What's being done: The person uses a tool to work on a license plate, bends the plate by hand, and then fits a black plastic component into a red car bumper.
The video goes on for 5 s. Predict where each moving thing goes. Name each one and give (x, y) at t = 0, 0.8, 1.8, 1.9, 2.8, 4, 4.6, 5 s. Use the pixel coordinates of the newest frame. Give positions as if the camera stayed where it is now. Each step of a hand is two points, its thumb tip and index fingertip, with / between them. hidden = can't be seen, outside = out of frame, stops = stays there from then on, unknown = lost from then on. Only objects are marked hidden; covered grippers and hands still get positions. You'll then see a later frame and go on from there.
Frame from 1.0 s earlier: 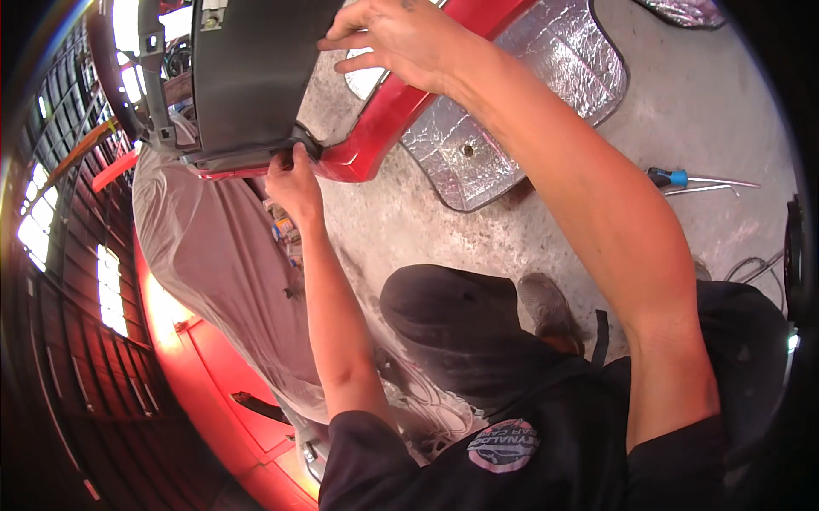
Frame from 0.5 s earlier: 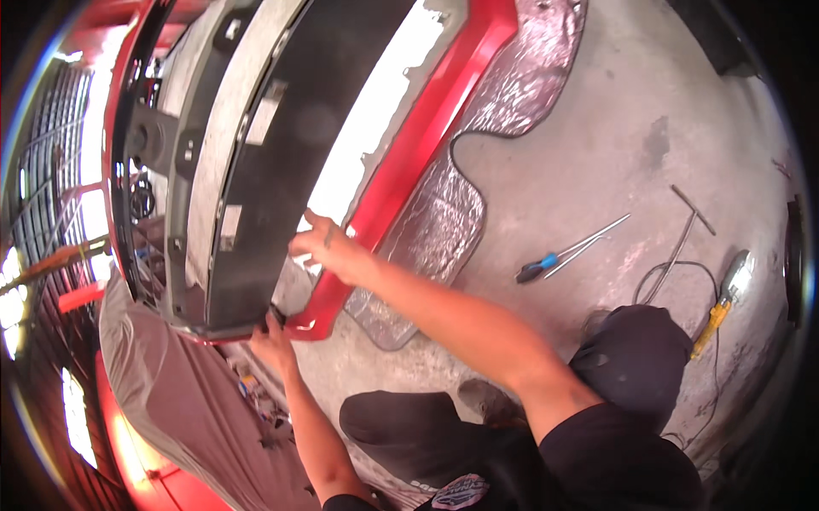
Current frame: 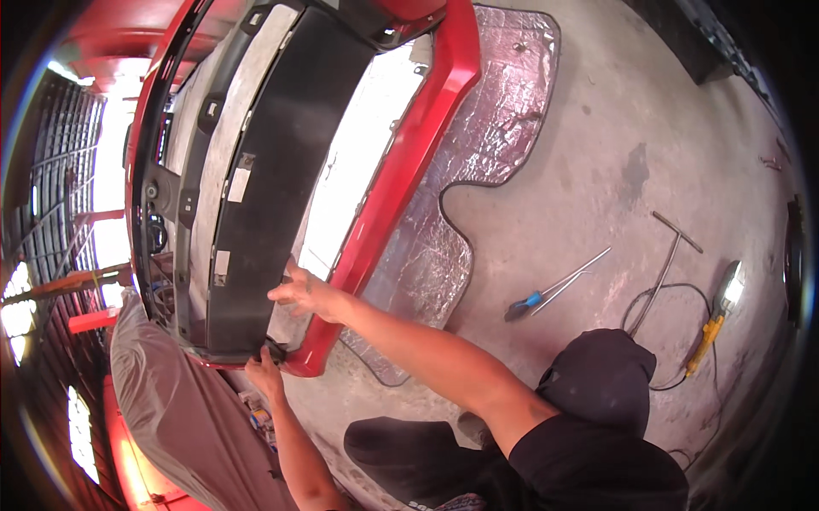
red car bumper with black grille insert: (275, 160) (323, 187) (394, 206) (400, 226) (416, 205) (439, 226) (428, 237) (425, 239)
left hand: (264, 345)/(265, 352) (282, 346)/(284, 354) (221, 384)/(201, 353) (259, 426)/(224, 393) (397, 331)/(387, 328) (364, 360)/(357, 353) (366, 364)/(369, 365) (358, 371)/(348, 367)
right hand: (272, 296)/(284, 261) (306, 280)/(302, 264) (420, 270)/(405, 283) (422, 275)/(400, 291) (430, 205)/(415, 220) (533, 169)/(527, 177) (516, 254)/(513, 254) (502, 266)/(474, 249)

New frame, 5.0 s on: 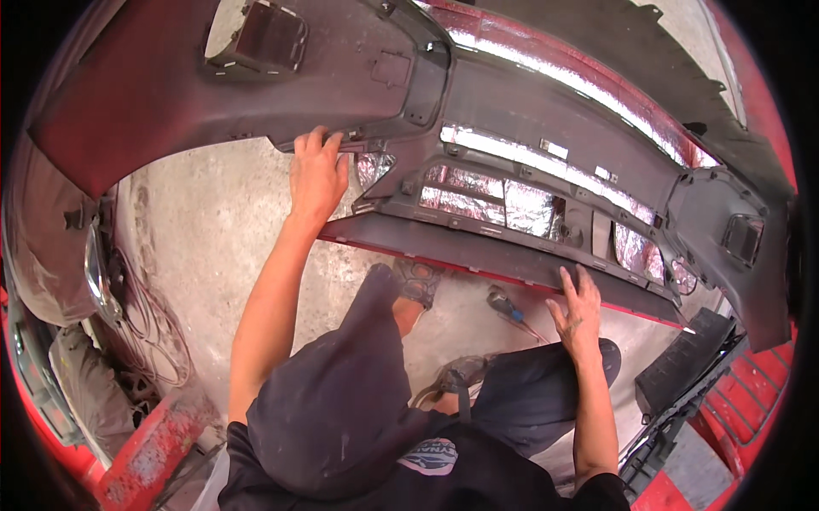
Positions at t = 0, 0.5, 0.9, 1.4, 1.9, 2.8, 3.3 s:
red car bumper with black grille insert: (518, 164) (517, 163) (517, 166) (518, 167) (538, 165) stops
left hand: (341, 154)/(336, 134) (335, 158)/(334, 145) (303, 157)/(306, 140) (292, 154)/(300, 141) (386, 199)/(390, 190) (275, 259)/(281, 232) (363, 390)/(357, 343)
right hand: (553, 300)/(564, 271) (551, 296)/(556, 275) (551, 296)/(557, 274) (553, 297)/(560, 278) (598, 304)/(607, 287) (617, 343)/(613, 333) (613, 339)/(608, 327)

